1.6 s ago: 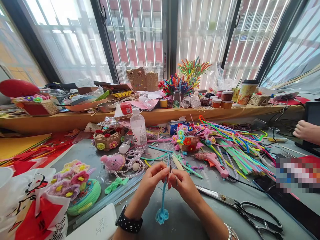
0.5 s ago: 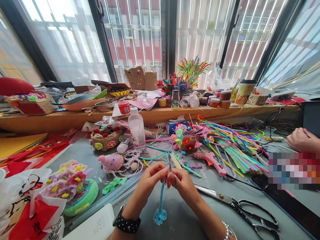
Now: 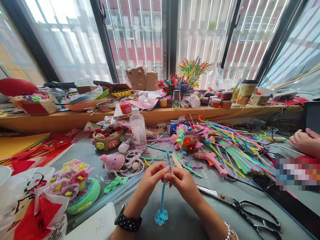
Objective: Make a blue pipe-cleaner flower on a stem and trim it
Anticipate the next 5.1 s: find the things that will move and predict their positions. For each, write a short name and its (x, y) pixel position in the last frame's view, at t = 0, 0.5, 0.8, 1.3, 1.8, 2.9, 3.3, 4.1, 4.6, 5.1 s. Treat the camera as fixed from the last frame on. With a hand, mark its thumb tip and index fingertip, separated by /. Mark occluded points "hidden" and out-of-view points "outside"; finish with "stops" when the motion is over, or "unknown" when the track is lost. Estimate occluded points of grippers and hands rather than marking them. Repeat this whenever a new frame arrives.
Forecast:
right hand: (166, 173)/(170, 187) (167, 172)/(169, 186) (173, 171)/(170, 188) (169, 170)/(172, 185) (168, 175)/(167, 188) (163, 176)/(171, 188) (166, 177)/(170, 190) (164, 178)/(172, 189) (168, 175)/(169, 189) (165, 174)/(173, 187)

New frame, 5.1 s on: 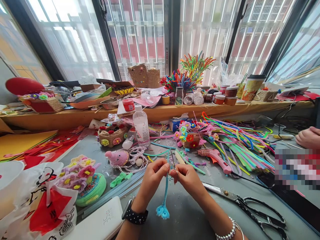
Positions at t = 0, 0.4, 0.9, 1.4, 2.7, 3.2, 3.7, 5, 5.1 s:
blue pipe-cleaner flower: (166, 191) (166, 192) (166, 191) (167, 192) (168, 190) (169, 188) (158, 143) (156, 142) (153, 144)
small metal scissors: (174, 165) (171, 167) (171, 168) (172, 167) (172, 167) (177, 160) (182, 158) (175, 162) (176, 162)
left hand: (169, 165)/(166, 174) (170, 165)/(166, 175) (169, 164)/(166, 174) (169, 164)/(166, 174) (169, 164)/(167, 174) (169, 162)/(169, 170) (165, 158)/(167, 153) (162, 156)/(162, 155) (161, 156)/(160, 154)
right hand: (168, 170)/(176, 183) (169, 173)/(172, 187) (169, 174)/(173, 187) (166, 172)/(177, 184) (169, 172)/(174, 185) (174, 164)/(177, 178) (173, 162)/(174, 171) (167, 169)/(167, 176) (167, 169)/(167, 176)

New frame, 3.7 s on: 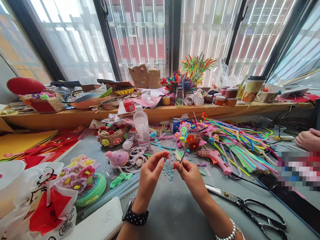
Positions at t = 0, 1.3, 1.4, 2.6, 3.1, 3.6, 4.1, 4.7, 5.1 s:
blue pipe-cleaner flower: (158, 144) (156, 143) (153, 144) (152, 141) (151, 141) (146, 142) (150, 143) (150, 142) (148, 142)
small metal scissors: (182, 159) (176, 163) (176, 162) (164, 177) (164, 177) (169, 169) (163, 177) stops
left hand: (165, 159)/(167, 154) (162, 157)/(162, 155) (161, 156)/(160, 155) (157, 155)/(158, 153) (155, 155)/(155, 152) (153, 154)/(153, 152) (156, 154)/(155, 156) (154, 155)/(154, 157) (153, 154)/(153, 151)
right hand: (174, 163)/(175, 171) (167, 170)/(167, 177) (168, 169)/(168, 177) (164, 190)/(163, 199) (158, 191)/(172, 197) (163, 180)/(172, 192) (156, 196)/(168, 196) (157, 191)/(172, 192) (158, 188)/(173, 192)

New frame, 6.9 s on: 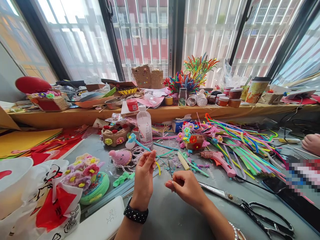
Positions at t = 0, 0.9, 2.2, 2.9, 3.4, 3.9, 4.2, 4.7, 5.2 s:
blue pipe-cleaner flower: (141, 145) (154, 171) (165, 178) (167, 177) (168, 182) (166, 180) stops
small metal scissors: (171, 173) (186, 158) (174, 169) (174, 166) (175, 169) (176, 168) (178, 166) stops
left hand: (155, 154)/(153, 154) (170, 159)/(172, 153) (172, 161)/(166, 154) (173, 160)/(171, 165) (176, 163)/(172, 169) (175, 162)/(171, 168) (175, 162)/(170, 168) (174, 163)/(170, 168) (172, 163)/(170, 168)
right hand: (164, 182)/(175, 192) (177, 164)/(176, 170) (167, 179)/(172, 184) (170, 172)/(175, 185) (170, 175)/(179, 186) (174, 178)/(176, 182) (171, 174)/(183, 182) (171, 173)/(180, 186) (173, 172)/(182, 183)

